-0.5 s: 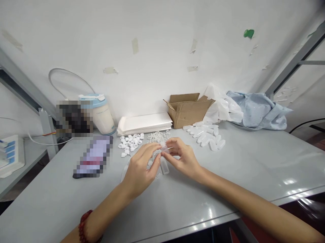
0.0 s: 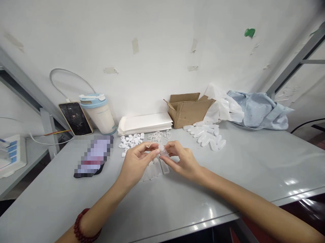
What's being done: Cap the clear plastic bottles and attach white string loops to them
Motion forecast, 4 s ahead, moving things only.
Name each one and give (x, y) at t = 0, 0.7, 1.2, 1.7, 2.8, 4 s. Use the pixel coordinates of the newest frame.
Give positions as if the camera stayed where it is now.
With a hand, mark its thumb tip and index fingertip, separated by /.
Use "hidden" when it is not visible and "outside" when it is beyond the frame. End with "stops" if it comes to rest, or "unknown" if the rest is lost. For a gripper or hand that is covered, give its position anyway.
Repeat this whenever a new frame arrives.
clear plastic bottle: (163, 151) (162, 153) (162, 154) (165, 147) (171, 161) (170, 163)
left hand: (160, 149)/(159, 148) (163, 152)/(164, 151) (162, 152)/(161, 153) (162, 157)/(166, 148) (171, 169)/(174, 160) (170, 162)/(169, 153)
right hand: (163, 157)/(165, 150) (163, 160)/(164, 151) (162, 158)/(161, 153) (165, 151)/(164, 148) (173, 162)/(177, 165) (174, 162)/(175, 165)

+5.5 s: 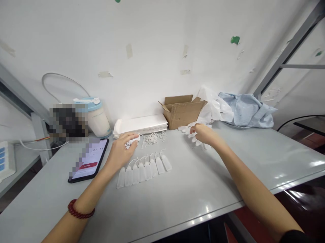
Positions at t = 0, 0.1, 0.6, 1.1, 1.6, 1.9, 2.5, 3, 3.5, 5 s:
clear plastic bottle: hidden hidden (199, 140) (197, 141) (188, 143) (171, 145) (163, 152) (163, 152) (163, 151) (161, 148)
white string loop with cap: hidden hidden (135, 138) (140, 144) (148, 151) (153, 155) (156, 156) (156, 157) (157, 156) (158, 150)
left hand: (138, 140)/(141, 137) (137, 139)/(142, 138) (137, 138)/(135, 138) (142, 141)/(142, 140) (151, 147)/(150, 146) (157, 150)/(157, 150) (159, 151)/(159, 152) (160, 151)/(160, 154) (161, 149)/(169, 151) (160, 148)/(165, 153)
right hand: (201, 136)/(192, 134) (202, 135)/(192, 135) (206, 136)/(197, 136) (203, 140)/(197, 140) (191, 145)/(188, 145) (171, 147)/(170, 145) (163, 156)/(161, 153) (163, 156)/(161, 151) (163, 154)/(161, 152) (161, 153)/(159, 148)

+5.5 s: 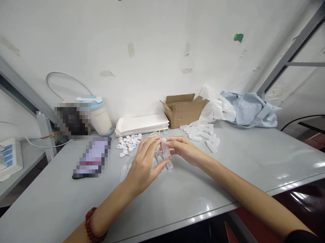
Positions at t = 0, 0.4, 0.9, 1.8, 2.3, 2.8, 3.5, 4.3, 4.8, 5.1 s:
clear plastic bottle: (166, 150) (167, 156) (177, 159) (171, 160) stops
clear plastic bottle: hidden hidden hidden hidden hidden (192, 135) (192, 137) (159, 152) stops
white string loop with cap: (163, 140) (165, 145) hidden hidden (168, 151) stops
white string loop with cap: hidden hidden hidden hidden hidden hidden (144, 129) (155, 149) (155, 149) (155, 151)
left hand: (166, 158)/(165, 141) (166, 159)/(170, 144) (178, 165)/(179, 154) (170, 167)/(173, 155) (152, 140)/(152, 140) (158, 140)/(157, 139) (146, 130)/(143, 128) (154, 151)/(154, 148) (154, 150)/(155, 148) (157, 152)/(156, 149)
right hand: (166, 143)/(159, 146) (168, 147)/(160, 152) (179, 154)/(177, 158) (181, 161)/(179, 164) (186, 144)/(182, 147) (200, 135)/(191, 131) (197, 138)/(191, 137) (160, 158)/(158, 153) (160, 157)/(155, 147) (160, 156)/(156, 151)

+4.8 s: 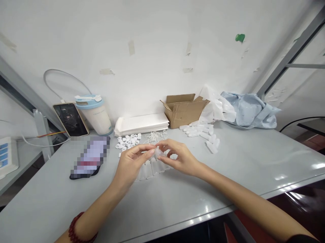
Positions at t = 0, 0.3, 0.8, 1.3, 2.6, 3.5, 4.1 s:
clear plastic bottle: (158, 152) (159, 153) (162, 146) (173, 144) (180, 161) stops
white string loop with cap: (154, 149) (154, 152) (158, 139) (171, 139) (173, 151) stops
left hand: (154, 150)/(155, 148) (156, 153)/(155, 150) (158, 153)/(160, 143) (174, 151)/(174, 140) (162, 143)/(160, 140) (153, 133)/(154, 134) (151, 134)/(149, 133)
right hand: (160, 158)/(155, 147) (160, 157)/(155, 151) (162, 151)/(161, 145) (172, 143)/(173, 143) (180, 154)/(177, 157) (191, 129)/(186, 129) (202, 135)/(193, 133)

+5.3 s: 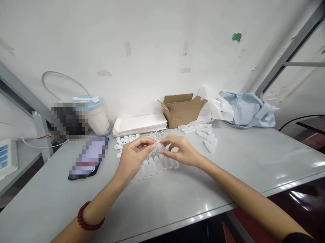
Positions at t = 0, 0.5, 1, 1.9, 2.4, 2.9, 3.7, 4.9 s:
clear plastic bottle: (160, 146) (160, 146) (159, 146) (162, 142) (175, 136) (181, 158) stops
white string loop with cap: (155, 144) (155, 144) (151, 141) (160, 132) (175, 124) hidden hidden (173, 148)
left hand: (156, 145)/(154, 144) (156, 145)/(154, 144) (157, 146)/(154, 143) (158, 148)/(160, 135) (176, 144)/(179, 136) (181, 164)/(179, 157) (182, 169)/(176, 155) (148, 137)/(150, 140)
right hand: (162, 152)/(159, 147) (161, 153)/(158, 148) (162, 151)/(159, 146) (163, 146)/(162, 140) (172, 135)/(175, 136) (180, 156)/(182, 159) (179, 156)/(179, 157) (191, 133)/(184, 129)

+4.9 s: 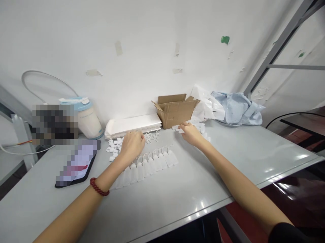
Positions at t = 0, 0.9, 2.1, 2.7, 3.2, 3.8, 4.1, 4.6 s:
clear plastic bottle: (181, 131) (180, 132) (162, 139) (162, 138) (161, 139) (163, 139) (164, 138) (166, 140)
white string loop with cap: hidden (146, 134) (156, 139) (156, 139) (157, 140) (156, 137) (159, 134) (162, 127)
left hand: (142, 138)/(144, 142) (147, 134)/(146, 137) (157, 139)/(158, 143) (157, 141)/(157, 145) (159, 141)/(159, 145) (162, 139)/(162, 143) (164, 138)/(164, 140) (169, 150)/(169, 132)
right hand: (185, 133)/(178, 129) (183, 134)/(177, 132) (165, 142)/(162, 139) (167, 140)/(162, 136) (166, 141)/(159, 137) (163, 143)/(159, 140) (163, 140)/(159, 136) (168, 136)/(161, 134)

